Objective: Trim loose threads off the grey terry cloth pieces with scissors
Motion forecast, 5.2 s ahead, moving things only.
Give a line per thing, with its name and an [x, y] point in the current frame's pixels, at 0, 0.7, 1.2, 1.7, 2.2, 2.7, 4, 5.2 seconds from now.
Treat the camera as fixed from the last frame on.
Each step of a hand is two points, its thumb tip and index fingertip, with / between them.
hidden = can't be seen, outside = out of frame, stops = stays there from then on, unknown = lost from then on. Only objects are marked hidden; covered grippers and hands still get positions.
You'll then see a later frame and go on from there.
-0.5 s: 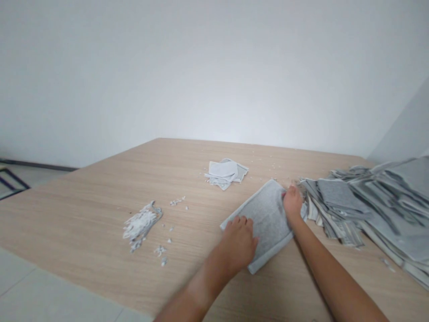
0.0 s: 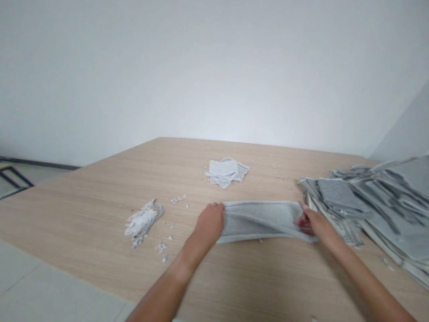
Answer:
grey terry cloth piece: [261, 221] [265, 233] [277, 233] [279, 233] [279, 233] [279, 233] [279, 232] [276, 232]
purple thread snips: [301, 206] [265, 199] [237, 202] [240, 197] [238, 196] [240, 195] [240, 195] [232, 200]
left hand: [223, 213]/[226, 213] [221, 207]/[223, 205] [223, 203]/[228, 202] [225, 202]/[227, 200] [228, 198]/[227, 199] [231, 200]/[232, 198] [231, 197]/[232, 201] [228, 198]/[229, 203]
right hand: [305, 207]/[304, 219] [261, 201]/[264, 208] [233, 208]/[233, 206] [234, 202]/[236, 201] [234, 200]/[238, 207] [234, 200]/[239, 205] [233, 199]/[237, 206] [232, 201]/[234, 206]

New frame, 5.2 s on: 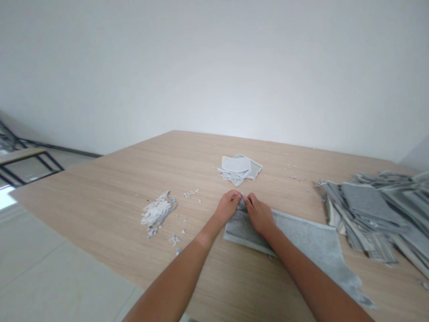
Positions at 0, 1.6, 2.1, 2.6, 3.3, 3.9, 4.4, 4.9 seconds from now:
grey terry cloth piece: [292, 237] [299, 222] [291, 232] [284, 268] [276, 261] [272, 263] stops
purple thread snips: [245, 199] [286, 184] [296, 202] [307, 224] [261, 193] [261, 196] stops
left hand: [241, 196]/[242, 202] [262, 218]/[267, 209] [251, 207]/[249, 209] [244, 202]/[246, 202] [243, 197]/[248, 196] [243, 198]/[244, 198] [243, 198]/[244, 197] [237, 189]/[239, 195]
right hand: [245, 200]/[246, 205] [285, 185]/[281, 192] [296, 199]/[295, 209] [301, 213]/[301, 232] [254, 199]/[255, 202] [254, 205]/[255, 206] [255, 206]/[255, 207] [256, 207]/[257, 209]

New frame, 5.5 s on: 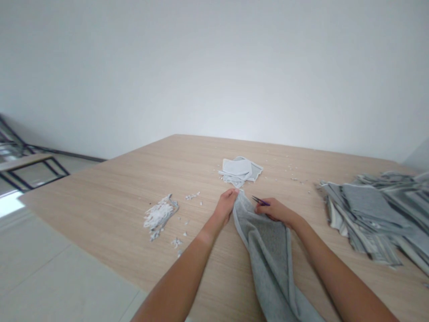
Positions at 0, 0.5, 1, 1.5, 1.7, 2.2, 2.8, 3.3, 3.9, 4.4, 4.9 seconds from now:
grey terry cloth piece: [271, 266] [271, 266] [272, 267] [272, 268] [272, 268] [272, 270] [272, 269] [272, 270] [272, 267] [280, 250] [278, 230]
purple thread snips: [261, 201] [259, 197] [258, 196] [257, 197] [257, 197] [256, 199] [256, 199] [255, 200] [262, 194] [291, 189] [330, 204]
left hand: [241, 191]/[242, 195] [247, 194]/[248, 198] [248, 194]/[247, 201] [251, 196]/[248, 204] [251, 197]/[248, 205] [250, 198]/[247, 206] [250, 198]/[247, 206] [250, 199]/[249, 207] [245, 196]/[246, 203] [256, 217]/[260, 216] [247, 237]/[249, 228]
right hand: [256, 210]/[259, 213] [253, 199]/[255, 203] [255, 197]/[257, 203] [255, 198]/[256, 205] [254, 199]/[255, 206] [253, 200]/[254, 207] [254, 200]/[254, 208] [254, 200]/[254, 209] [263, 195]/[261, 204] [291, 191]/[284, 198] [332, 209]/[324, 216]

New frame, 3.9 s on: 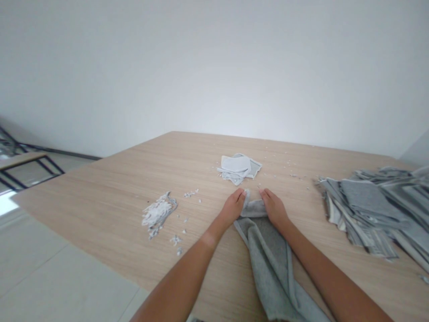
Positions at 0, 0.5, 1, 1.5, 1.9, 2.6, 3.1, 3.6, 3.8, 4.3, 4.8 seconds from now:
grey terry cloth piece: [271, 262] [279, 246] [277, 226] [287, 238] [279, 240] [282, 240] [286, 246] [305, 271] [317, 291] [314, 293] [271, 243]
purple thread snips: [261, 191] [290, 185] [329, 200] [300, 200] [280, 200] [267, 197] hidden hidden hidden hidden [281, 197]
left hand: [244, 193]/[245, 200] [255, 213]/[259, 213] [246, 233]/[249, 224] [239, 207]/[237, 212] [240, 213]/[243, 211] [253, 199]/[252, 200] [261, 199]/[260, 204] [274, 215]/[277, 217] [275, 219]/[278, 228] [283, 224]/[282, 228] [243, 188]/[239, 192]
right hand: [262, 192]/[261, 200] [290, 187]/[283, 194] [331, 204]/[322, 211] [318, 218]/[320, 231] [280, 202]/[278, 199] [260, 201]/[259, 200] [276, 191]/[276, 197] [291, 196]/[287, 205] [297, 199]/[291, 207] [296, 199]/[289, 208] [285, 203]/[283, 201]

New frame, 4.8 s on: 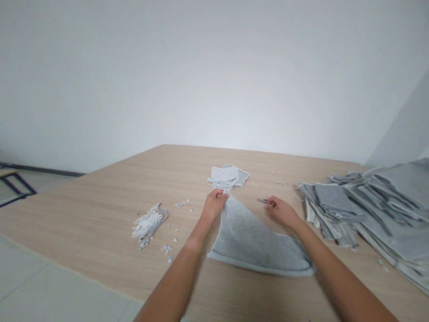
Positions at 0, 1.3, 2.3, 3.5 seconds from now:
purple thread snips: [265, 202] [236, 197] [236, 202] [238, 204]
left hand: [231, 194]/[227, 198] [229, 197]/[228, 203] [235, 201]/[234, 208] [235, 205]/[235, 212]
right hand: [269, 207]/[268, 206] [239, 194]/[236, 204] [237, 204]/[239, 210] [238, 206]/[239, 212]

